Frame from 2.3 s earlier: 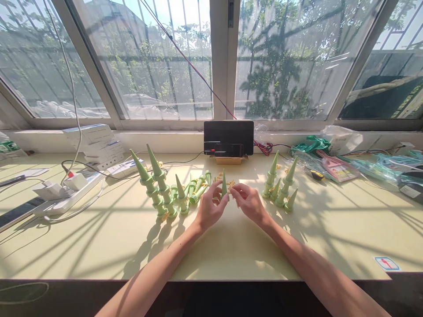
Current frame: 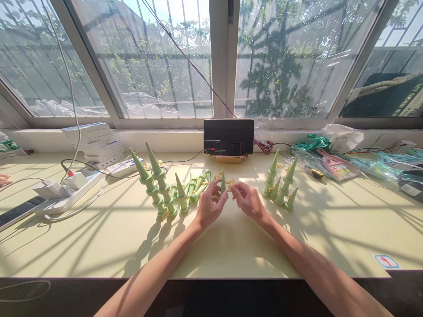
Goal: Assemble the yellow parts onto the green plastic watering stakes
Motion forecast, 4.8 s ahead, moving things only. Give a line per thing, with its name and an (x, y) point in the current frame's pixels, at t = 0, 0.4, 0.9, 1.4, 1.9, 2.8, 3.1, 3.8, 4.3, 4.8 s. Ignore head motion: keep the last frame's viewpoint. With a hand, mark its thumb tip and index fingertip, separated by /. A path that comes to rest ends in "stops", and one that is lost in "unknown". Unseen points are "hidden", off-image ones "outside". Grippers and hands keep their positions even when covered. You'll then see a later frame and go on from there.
left hand: (227, 192)/(224, 181) (227, 192)/(224, 181) (227, 192)/(224, 181) (228, 192)/(225, 181) (228, 194)/(226, 182) (228, 193)/(225, 182) (228, 194)/(226, 182) (229, 196)/(228, 181) (228, 191)/(227, 187) (229, 190)/(229, 196)
right hand: (231, 187)/(232, 194) (231, 188)/(232, 194) (232, 186)/(233, 196) (230, 188)/(232, 196) (231, 187)/(235, 200) (232, 186)/(236, 199) (233, 186)/(235, 199) (234, 184)/(240, 203) (231, 188)/(235, 200) (231, 189)/(234, 201)

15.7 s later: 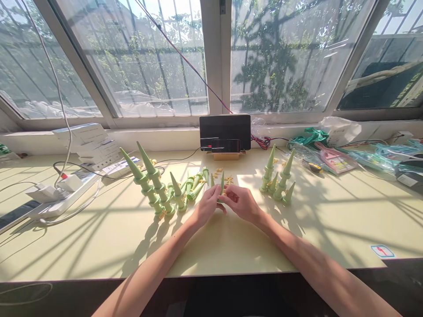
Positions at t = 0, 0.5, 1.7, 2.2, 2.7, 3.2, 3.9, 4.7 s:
green plastic watering stake: (222, 187) (223, 187) (223, 186) (222, 187) (224, 190) (223, 192) (224, 196) (229, 172)
left hand: (225, 185)/(229, 194) (226, 186)/(225, 197) (227, 187)/(224, 198) (226, 190)/(223, 198) (226, 195)/(225, 192) (224, 194)/(225, 191) (222, 189)/(222, 186) (238, 212)/(237, 220)
right hand: (220, 196)/(228, 201) (219, 197)/(226, 199) (220, 197)/(227, 200) (229, 189)/(231, 197) (230, 191)/(229, 198) (230, 192)/(227, 187) (228, 188)/(227, 189) (233, 166)/(232, 165)

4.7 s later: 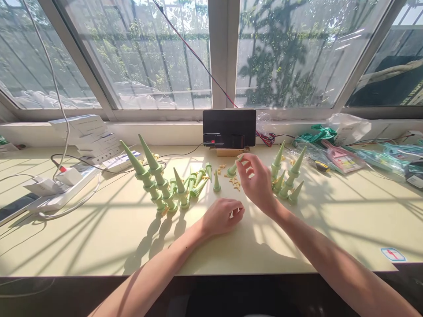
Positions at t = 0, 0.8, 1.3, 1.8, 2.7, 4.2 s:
green plastic watering stake: (234, 168) (172, 151) (171, 168) (170, 172) (172, 177) (172, 171)
right hand: (239, 162)/(238, 161) (171, 137)/(169, 137) (166, 152)/(166, 154) (167, 157)/(166, 162) (165, 162)/(166, 165) (216, 186)/(215, 174)

